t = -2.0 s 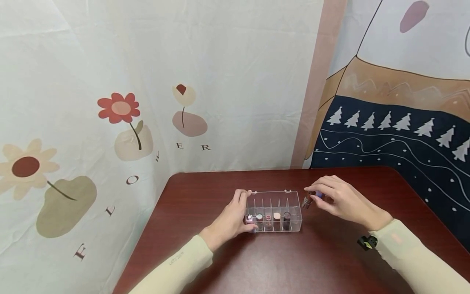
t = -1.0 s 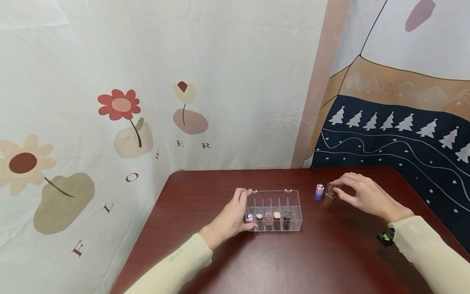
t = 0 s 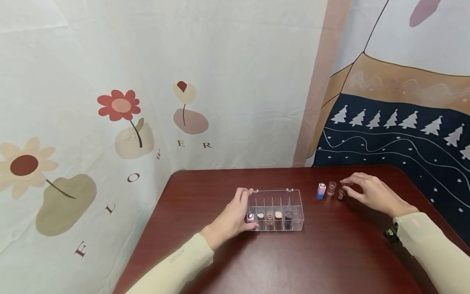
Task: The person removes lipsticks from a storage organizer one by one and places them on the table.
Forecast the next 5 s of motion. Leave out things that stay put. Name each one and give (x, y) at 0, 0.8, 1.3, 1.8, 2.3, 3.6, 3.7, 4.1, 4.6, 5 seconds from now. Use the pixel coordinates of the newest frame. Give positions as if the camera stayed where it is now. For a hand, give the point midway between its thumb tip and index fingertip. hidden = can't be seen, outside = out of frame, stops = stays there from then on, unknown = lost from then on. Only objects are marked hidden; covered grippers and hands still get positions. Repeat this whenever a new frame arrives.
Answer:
right hand: (338, 188) (335, 188) (333, 187) (327, 189) (306, 195) (280, 215) stops

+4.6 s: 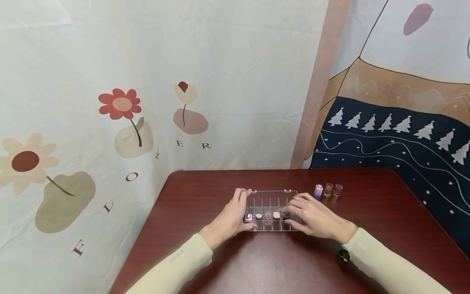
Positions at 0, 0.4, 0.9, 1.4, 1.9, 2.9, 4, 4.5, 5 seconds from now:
black lipstick: (286, 220) (286, 219) (286, 219) (287, 219) (288, 216) (298, 206) (316, 196) (327, 193) (339, 192)
right hand: (277, 219) (278, 219) (279, 219) (279, 217) (282, 212) (293, 201) (312, 190) (325, 189) (337, 187)

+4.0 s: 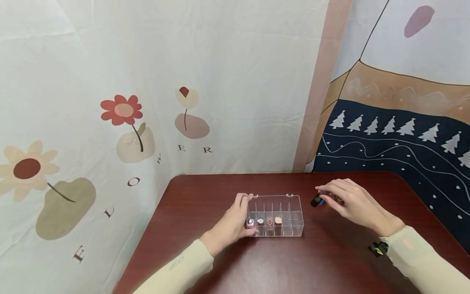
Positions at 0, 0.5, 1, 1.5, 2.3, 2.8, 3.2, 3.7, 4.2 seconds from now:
black lipstick: (317, 200) (328, 197) (341, 196) (351, 196) stops
right hand: (313, 195) (326, 193) (340, 191) (348, 190) stops

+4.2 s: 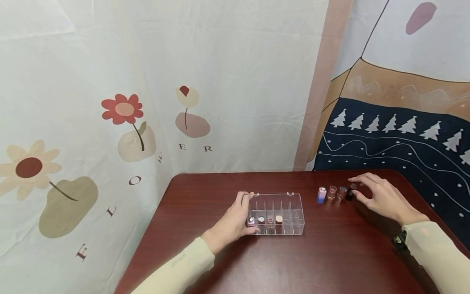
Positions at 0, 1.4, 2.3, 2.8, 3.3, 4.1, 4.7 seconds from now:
brown lipstick with peach top: (279, 223) (279, 223) (279, 223) (279, 222) (280, 222) (282, 219) (285, 215)
right hand: (347, 189) (304, 200) (276, 218) (271, 220) (272, 222) (275, 219) (278, 212)

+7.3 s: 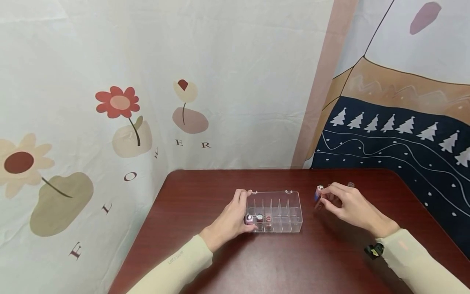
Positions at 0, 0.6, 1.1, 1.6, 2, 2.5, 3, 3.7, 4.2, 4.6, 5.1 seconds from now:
right hand: (316, 200) (319, 203) (318, 203) (317, 202) (315, 200) (307, 198) (293, 202) (272, 211) (263, 217) stops

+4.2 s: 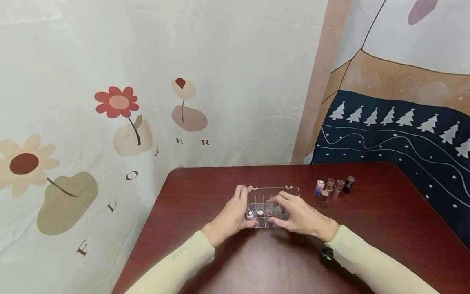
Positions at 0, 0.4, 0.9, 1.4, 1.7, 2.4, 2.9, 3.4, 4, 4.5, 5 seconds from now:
clear pink lipstick: (269, 216) (269, 216) (269, 216) (269, 215) (270, 215) (274, 210) (282, 205) (293, 200) (307, 193) (320, 189) (329, 185)
right hand: (263, 213) (261, 213) (262, 214) (262, 214) (263, 214) (267, 207) (278, 202) (290, 197) (305, 190) (319, 184) (328, 180)

